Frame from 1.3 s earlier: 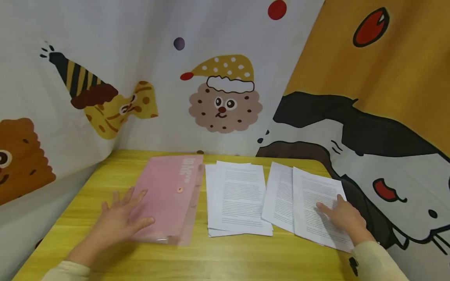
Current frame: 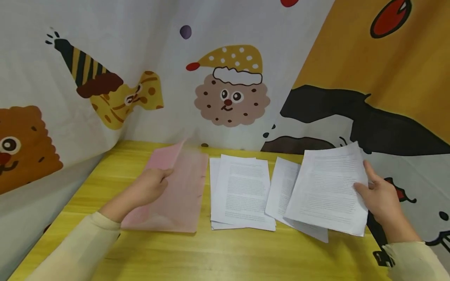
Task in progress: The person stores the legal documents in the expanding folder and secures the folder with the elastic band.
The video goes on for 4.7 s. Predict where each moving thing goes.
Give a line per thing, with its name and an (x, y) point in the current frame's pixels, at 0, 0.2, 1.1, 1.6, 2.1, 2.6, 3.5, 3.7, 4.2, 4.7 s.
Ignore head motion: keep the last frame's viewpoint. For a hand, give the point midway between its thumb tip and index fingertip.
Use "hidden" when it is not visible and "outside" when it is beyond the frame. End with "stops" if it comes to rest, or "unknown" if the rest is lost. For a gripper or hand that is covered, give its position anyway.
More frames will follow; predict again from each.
pink expanding folder: (171, 190) (172, 191) (175, 194) (175, 195) (175, 196) (172, 196) (183, 197) (183, 196) (195, 196) (193, 194)
white printed document: (329, 190) (310, 181) (247, 189) (245, 188) (241, 197) (224, 193) (200, 199) (201, 197) (199, 197) (198, 195)
white printed document: (283, 195) (283, 195) (283, 195) (283, 195) (283, 195) (283, 195) (283, 195) (283, 195) (283, 195) (297, 197)
left hand: (172, 175) (171, 175) (166, 177) (168, 177) (169, 178) (174, 178) (191, 181) (189, 179) (195, 180) (196, 181)
right hand: (364, 173) (343, 164) (265, 173) (263, 172) (255, 177) (243, 178) (223, 183) (228, 186) (235, 186) (316, 190)

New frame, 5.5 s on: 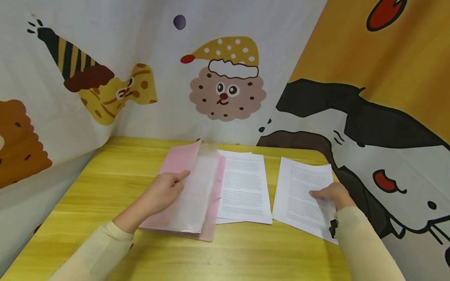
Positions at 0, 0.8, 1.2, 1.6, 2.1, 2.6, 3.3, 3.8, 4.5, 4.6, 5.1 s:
pink expanding folder: (186, 192) (187, 190) (190, 193) (190, 190) (188, 194) (187, 194) (183, 195) (182, 194) (188, 195) (192, 196) (195, 198)
white printed document: (304, 197) (303, 196) (302, 194) (312, 188) (280, 196) (267, 183) (254, 194) (245, 201) (202, 199) (198, 199) (201, 201)
left hand: (186, 178) (175, 172) (173, 174) (176, 174) (178, 177) (179, 177) (176, 176) (176, 176) (188, 176) (190, 177) (198, 182)
right hand: (324, 194) (324, 192) (328, 186) (331, 173) (295, 177) (285, 170) (270, 176) (261, 180) (227, 179) (223, 179) (220, 190)

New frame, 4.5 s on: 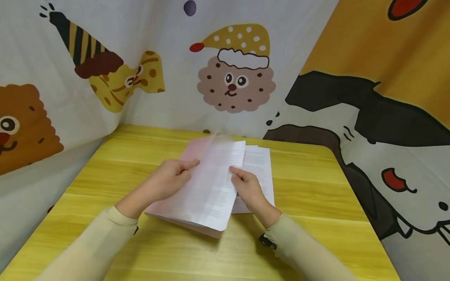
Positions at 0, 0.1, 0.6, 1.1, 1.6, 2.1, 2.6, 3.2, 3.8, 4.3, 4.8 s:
left hand: (195, 167) (196, 168) (204, 172) (202, 172) (200, 173) (201, 174) (200, 174) (199, 174) stops
right hand: (233, 171) (229, 172) (226, 182) (241, 166) (224, 169) (230, 173) (232, 175) (231, 175) (231, 175) (228, 177) (228, 180)

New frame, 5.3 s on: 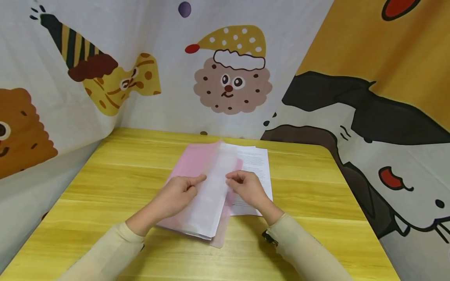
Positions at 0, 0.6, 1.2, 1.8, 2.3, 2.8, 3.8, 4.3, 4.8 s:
white printed document: (207, 194) (216, 191) (215, 190) (218, 197) (207, 193) (206, 194) hidden hidden hidden
white printed document: (254, 177) (254, 177) (254, 177) (247, 176) (275, 176) (267, 191) (219, 183) (215, 194) (206, 185)
left hand: (202, 183) (206, 181) (201, 178) (211, 190) (197, 183) (200, 182) (209, 181) (213, 190) (193, 183)
right hand: (227, 181) (240, 179) (260, 171) (264, 165) (301, 161) (286, 177) (229, 177) (217, 184) unknown

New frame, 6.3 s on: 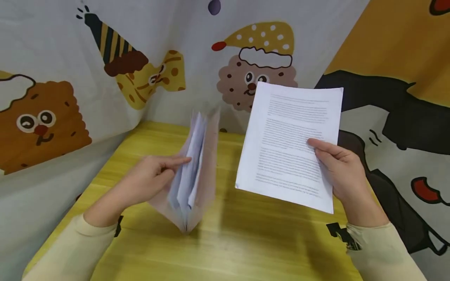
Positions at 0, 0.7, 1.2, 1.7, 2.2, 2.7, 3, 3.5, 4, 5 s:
pink expanding folder: hidden (218, 204) (217, 185) (216, 182) (211, 183) (217, 186) (218, 187) (223, 185) (221, 186) (230, 189)
white printed document: hidden (216, 206) (221, 175) (220, 173) (219, 174) (224, 177) (226, 180) (230, 179) (233, 183) (241, 197)
white printed document: hidden (298, 185) (294, 199) (282, 211) (276, 216) (283, 221) (286, 220) (301, 225) (257, 194) (256, 192)

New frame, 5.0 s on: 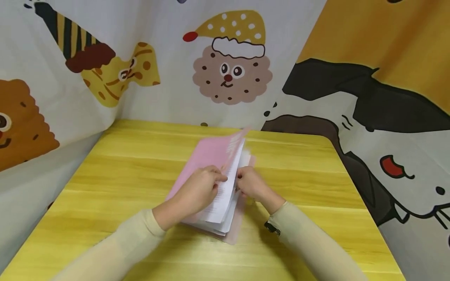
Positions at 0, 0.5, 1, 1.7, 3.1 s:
left hand: (221, 183) (227, 182) (217, 195) (220, 197) unknown
right hand: (237, 185) (254, 175) (252, 182) (250, 182) (229, 188)

